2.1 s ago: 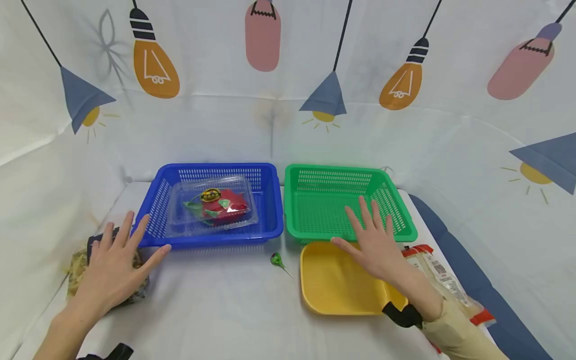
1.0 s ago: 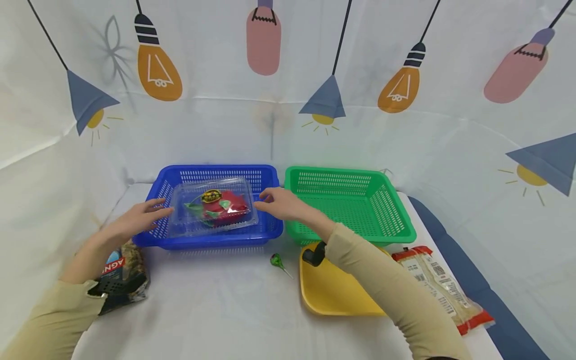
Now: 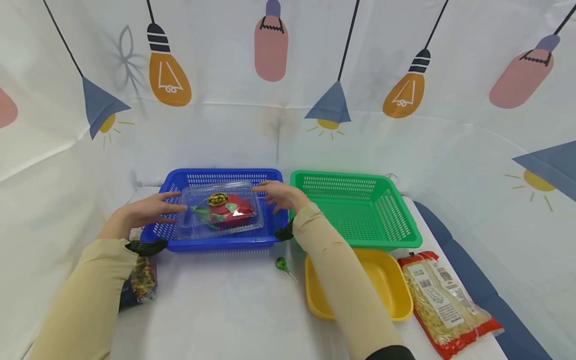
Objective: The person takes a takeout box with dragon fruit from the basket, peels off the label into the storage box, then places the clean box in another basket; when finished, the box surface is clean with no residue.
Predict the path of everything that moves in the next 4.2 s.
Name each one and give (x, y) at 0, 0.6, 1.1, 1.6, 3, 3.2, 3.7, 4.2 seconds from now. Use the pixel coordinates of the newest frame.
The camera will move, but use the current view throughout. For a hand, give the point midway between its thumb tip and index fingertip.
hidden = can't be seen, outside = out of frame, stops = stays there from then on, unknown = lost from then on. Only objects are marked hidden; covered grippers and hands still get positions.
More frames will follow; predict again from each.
clear plastic takeout box with dragon fruit: (220, 209) (223, 209) (223, 210) (223, 211) (226, 203) (224, 201) (221, 208) (218, 225)
black and yellow sticker label: (218, 200) (220, 200) (221, 201) (221, 201) (226, 191) (225, 189) (221, 193) (219, 211)
left hand: (180, 200) (182, 202) (183, 202) (184, 201) (186, 187) (183, 184) (176, 189) (170, 202)
right hand: (254, 188) (252, 191) (254, 192) (254, 193) (263, 183) (264, 181) (264, 185) (266, 201)

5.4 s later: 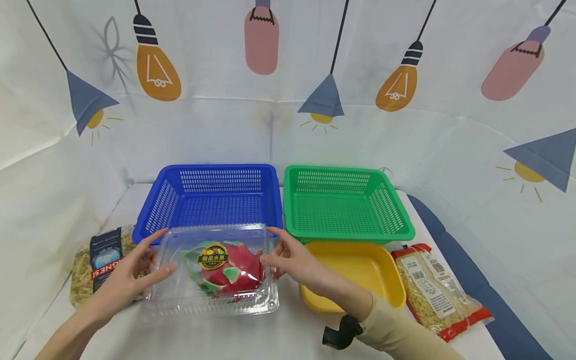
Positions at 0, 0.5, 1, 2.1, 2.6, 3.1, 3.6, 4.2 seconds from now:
clear plastic takeout box with dragon fruit: (212, 270) (216, 284) stops
black and yellow sticker label: (212, 257) (217, 272) stops
left hand: (167, 247) (174, 260) (177, 269) (182, 265) stops
right hand: (262, 246) (263, 260) (263, 266) (250, 266) (223, 274) stops

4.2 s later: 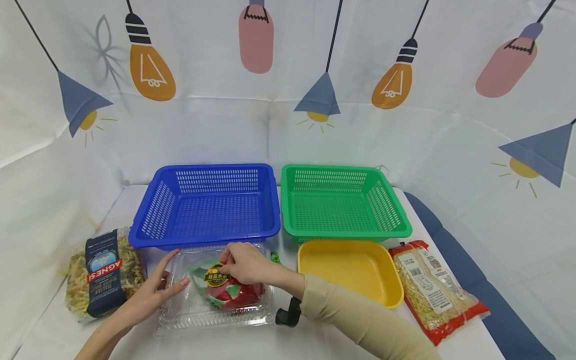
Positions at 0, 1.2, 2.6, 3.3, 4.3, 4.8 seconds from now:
black and yellow sticker label: (216, 276) (221, 275) (264, 267) (304, 268) (313, 265) (310, 266)
right hand: (218, 271) (225, 273) (264, 272) (305, 274) (316, 275) (312, 274)

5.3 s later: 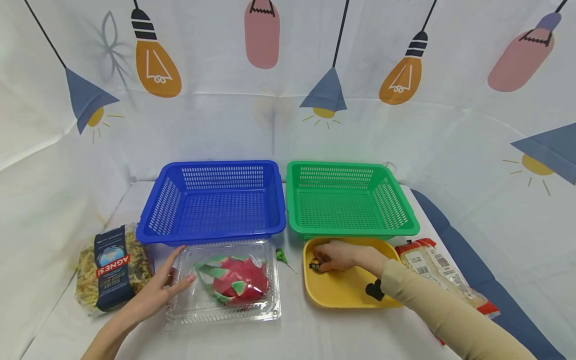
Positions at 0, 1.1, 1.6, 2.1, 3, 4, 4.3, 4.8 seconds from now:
clear plastic takeout box with dragon fruit: (225, 283) (224, 283) (224, 283) (224, 282) (224, 284) (230, 284) (238, 283) (264, 273)
left hand: (186, 263) (187, 261) (186, 263) (186, 262) (187, 260) (185, 261) (191, 255) (215, 246)
right hand: (322, 270) (333, 271) (297, 254) (265, 259) (267, 258) (277, 257) (289, 253) (312, 244)

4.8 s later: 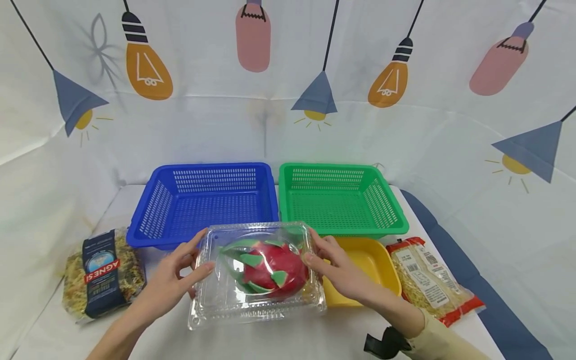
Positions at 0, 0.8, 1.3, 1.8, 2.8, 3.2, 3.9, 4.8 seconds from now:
clear plastic takeout box with dragon fruit: (257, 274) (293, 251) (307, 236) (317, 219) (330, 197) (332, 195) (333, 201) (338, 206)
left hand: (208, 248) (245, 233) (262, 216) (274, 199) (293, 176) (295, 176) (299, 182) (307, 194)
right hand: (305, 244) (343, 232) (357, 218) (362, 202) (369, 179) (367, 176) (367, 186) (371, 199)

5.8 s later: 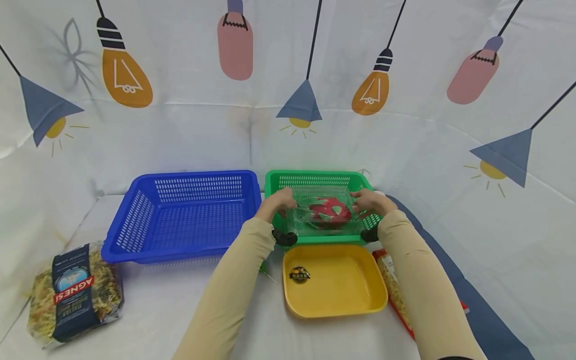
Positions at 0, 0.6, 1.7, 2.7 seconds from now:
left hand: (293, 196) (294, 197) (297, 211) (301, 220)
right hand: (354, 200) (354, 199) (356, 204) (355, 213)

